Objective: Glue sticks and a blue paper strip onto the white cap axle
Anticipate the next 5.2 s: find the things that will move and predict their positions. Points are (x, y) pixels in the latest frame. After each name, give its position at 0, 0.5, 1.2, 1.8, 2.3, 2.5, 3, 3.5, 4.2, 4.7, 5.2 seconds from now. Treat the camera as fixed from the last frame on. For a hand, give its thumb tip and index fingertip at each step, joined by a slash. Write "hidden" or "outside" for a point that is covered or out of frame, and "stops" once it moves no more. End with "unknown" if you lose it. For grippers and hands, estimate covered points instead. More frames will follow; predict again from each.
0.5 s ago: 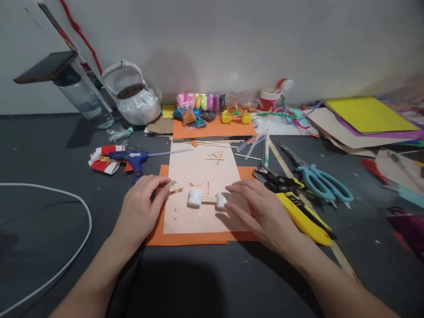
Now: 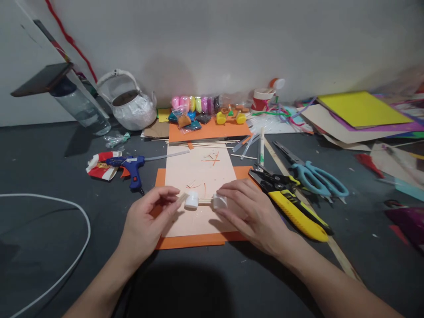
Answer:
flat bundle of short wooden sticks: (183, 196) (209, 224) (210, 230) (209, 233) (208, 231) (208, 226) (201, 223) (175, 215) stops
short stick with orange-wrapped ends: (173, 193) (173, 193) (173, 193) (173, 193) (173, 193) (173, 193) (173, 193) (174, 192) (193, 214) (205, 230) (209, 232)
left hand: (177, 201)/(176, 193) (200, 226)/(201, 212) (203, 229)/(195, 245) (207, 230)/(204, 240) (206, 238)/(208, 240) (205, 233)/(206, 230) (197, 221)/(193, 233) (166, 198)/(167, 202) (185, 214)/(185, 218) (197, 228)/(201, 233) (200, 235)/(199, 236)
right hand: (219, 209)/(215, 196) (219, 221)/(211, 222) (210, 239)/(204, 224) (210, 243)/(203, 229) (214, 232)/(206, 230) (217, 229)/(208, 226) (211, 228)/(206, 214) (220, 212)/(211, 206) (212, 223)/(205, 214) (209, 223)/(209, 231) (206, 233)/(206, 232)

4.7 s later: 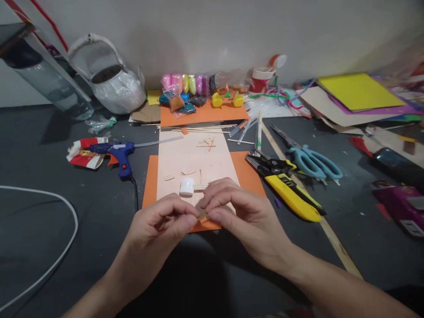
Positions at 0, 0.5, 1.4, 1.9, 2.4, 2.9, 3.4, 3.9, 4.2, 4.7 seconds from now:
short stick with orange-wrapped ends: (203, 216) (207, 217) (205, 221) (205, 222) (206, 223) (205, 227) (204, 227) (205, 225) (207, 221) (201, 218)
left hand: (195, 215)/(199, 219) (198, 221)/(197, 222) (201, 222)/(196, 227) (195, 209)/(195, 225) (205, 233)/(198, 225) (203, 230)/(200, 230) (203, 228)/(202, 230) (203, 226)/(201, 227) (206, 226)/(202, 231) (206, 224)/(197, 228)
right hand: (208, 209)/(208, 217) (204, 220)/(205, 219) (205, 223)/(203, 224) (207, 222)/(201, 226) (208, 223)/(204, 227) (207, 226)/(204, 232) (209, 224)/(204, 232) (211, 224)/(208, 229) (211, 221)/(208, 227) (208, 222)/(203, 225)

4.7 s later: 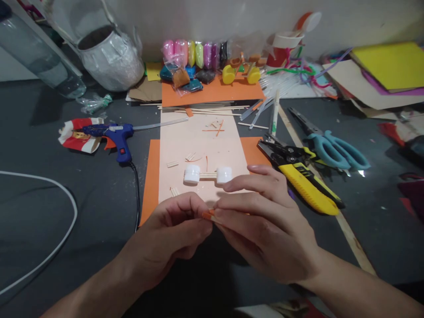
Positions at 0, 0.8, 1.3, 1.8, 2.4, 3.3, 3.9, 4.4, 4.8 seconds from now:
left hand: (218, 220)/(207, 223) (207, 202)/(197, 224) (209, 213)/(200, 238) (209, 206)/(207, 219) (210, 206)/(205, 215) (205, 209)/(197, 221) (206, 204)/(196, 216) (211, 208)/(214, 205) (211, 204)/(207, 210)
right hand: (218, 216)/(214, 221) (220, 206)/(216, 217) (223, 212)/(222, 216) (218, 211)/(216, 212) (220, 206)/(217, 213) (219, 205)/(214, 210) (216, 204)/(214, 219) (219, 209)/(219, 212) (216, 206)/(214, 211)

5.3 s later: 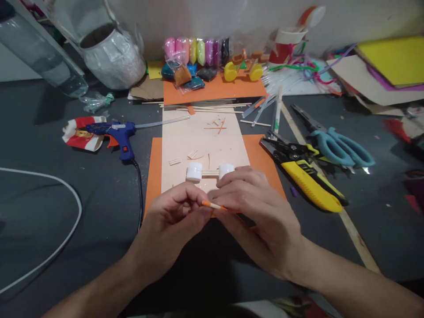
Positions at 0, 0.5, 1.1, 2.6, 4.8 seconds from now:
left hand: (214, 203)/(208, 211) (205, 203)/(211, 207) (203, 200)/(210, 200) (201, 207)/(211, 208) (204, 213)/(212, 216)
right hand: (219, 209)/(216, 215) (218, 208)/(215, 207) (227, 204)/(225, 209) (229, 203)/(223, 208) unknown

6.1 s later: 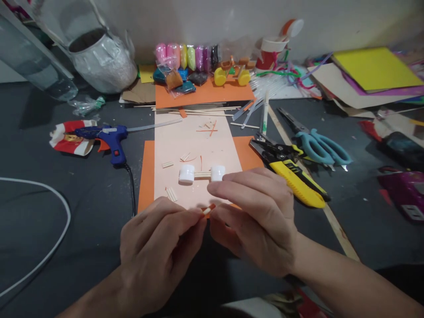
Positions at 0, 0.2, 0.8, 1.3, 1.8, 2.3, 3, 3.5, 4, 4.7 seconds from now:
short stick with orange-wrapped ends: (207, 210) (206, 212) (202, 206) (207, 208) (205, 209) (207, 209) (204, 209) (209, 213) (201, 206) (183, 180)
left hand: (196, 215)/(200, 220) (197, 216)/(200, 221) (186, 210)/(192, 215) (198, 214)/(200, 218) (189, 216)/(194, 219) (197, 216)/(201, 220) (190, 214)/(196, 216) (201, 218)/(204, 221) (184, 209)/(191, 214) (172, 182)/(174, 183)
right hand: (216, 209)/(211, 214) (214, 212)/(207, 218) (218, 206)/(216, 205) (215, 203)/(215, 211) (217, 210)/(220, 216) (214, 204)/(216, 210) (216, 208)/(219, 210) (215, 211)/(213, 218) (221, 206)/(223, 212) (232, 181)/(236, 187)

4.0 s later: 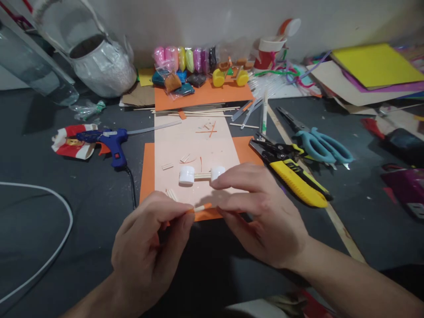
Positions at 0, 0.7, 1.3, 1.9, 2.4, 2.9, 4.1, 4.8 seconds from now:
flat bundle of short wooden sticks: (172, 194) (172, 194) (172, 194) (172, 194) (176, 179) (177, 177) (151, 172) hidden
short stick with orange-wrapped ends: (201, 208) (183, 182) (184, 199) stops
left hand: (183, 211)/(190, 216) (172, 183)/(174, 185) (169, 191)/(166, 191) (170, 196)/(166, 187) (173, 188)/(170, 180) (175, 184)/(174, 176) (163, 176)/(174, 174) (56, 146)/(55, 144)
right hand: (220, 207)/(222, 214) (231, 182)/(235, 189) (234, 173)/(236, 180) (231, 170)/(230, 167) (222, 180)/(219, 174) (225, 186)/(220, 172) (233, 163)/(226, 152) (109, 148)/(124, 143)

